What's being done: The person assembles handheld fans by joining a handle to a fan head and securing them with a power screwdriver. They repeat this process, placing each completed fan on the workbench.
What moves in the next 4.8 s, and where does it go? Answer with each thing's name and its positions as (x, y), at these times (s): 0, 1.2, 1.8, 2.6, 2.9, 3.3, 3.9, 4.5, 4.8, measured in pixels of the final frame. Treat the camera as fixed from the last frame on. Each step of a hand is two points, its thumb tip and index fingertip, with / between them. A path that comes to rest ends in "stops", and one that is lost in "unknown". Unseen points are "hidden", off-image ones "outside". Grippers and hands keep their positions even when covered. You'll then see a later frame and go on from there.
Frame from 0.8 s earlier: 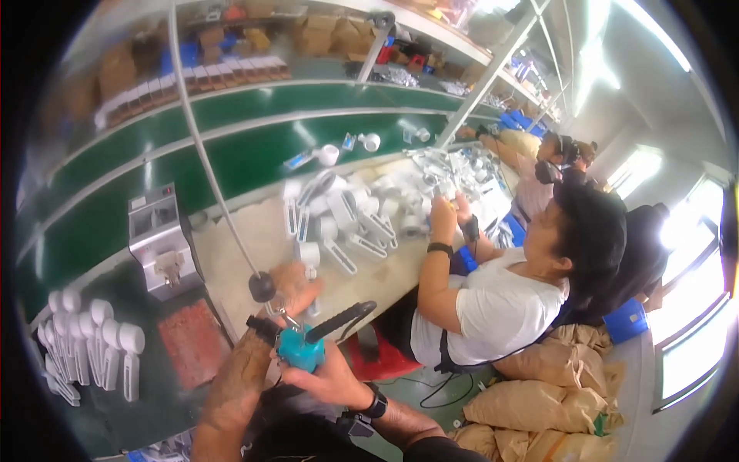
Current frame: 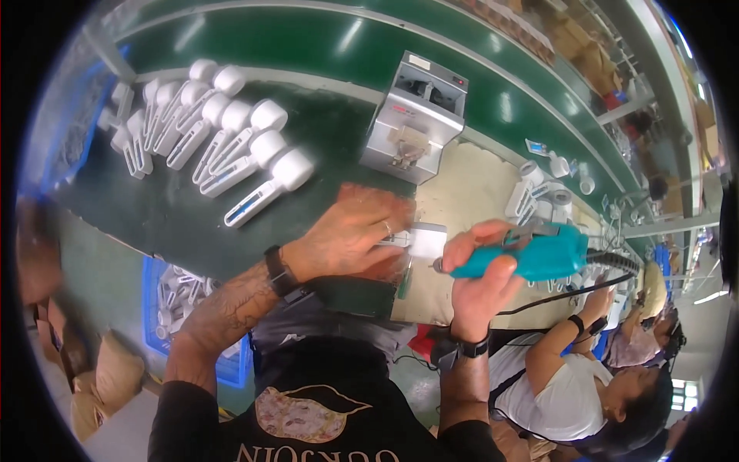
teal power screwdriver: (525, 258) (494, 218) (515, 176) (496, 122) (477, 118) (505, 176) (492, 192) (488, 122) (476, 120)
white handheld fan: (410, 239) (400, 243) (410, 229) (405, 224) (403, 224) (412, 230) (406, 230) stops
left hand: (397, 248)/(404, 227) (398, 251)/(386, 232) (406, 233)/(408, 212) (405, 241)/(410, 214) (404, 240)/(412, 214) (408, 241)/(411, 215) (405, 240)/(409, 211) stops
right hand: (510, 267)/(477, 227) (479, 221)/(446, 185) (506, 165)/(470, 144) (468, 105)/(449, 103) (451, 107)/(436, 110) (484, 160)/(465, 154) (465, 181)/(450, 180) (466, 111)/(448, 112) (455, 108)/(435, 112)

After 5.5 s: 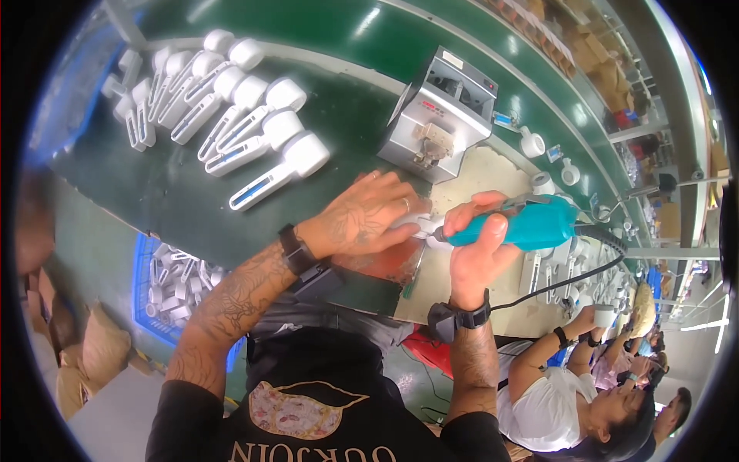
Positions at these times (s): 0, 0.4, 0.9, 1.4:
teal power screwdriver: (516, 225) (509, 221) (536, 306) (524, 317)
white handheld fan: (416, 225) (416, 225) (392, 245) (310, 188)
left hand: (408, 229)/(424, 209) (408, 229)/(421, 207) (370, 259)/(381, 240) (305, 213)/(290, 166)
right hand: (501, 218)/(478, 196) (488, 214)/(466, 206) (551, 313)/(511, 269) (529, 330)/(498, 289)

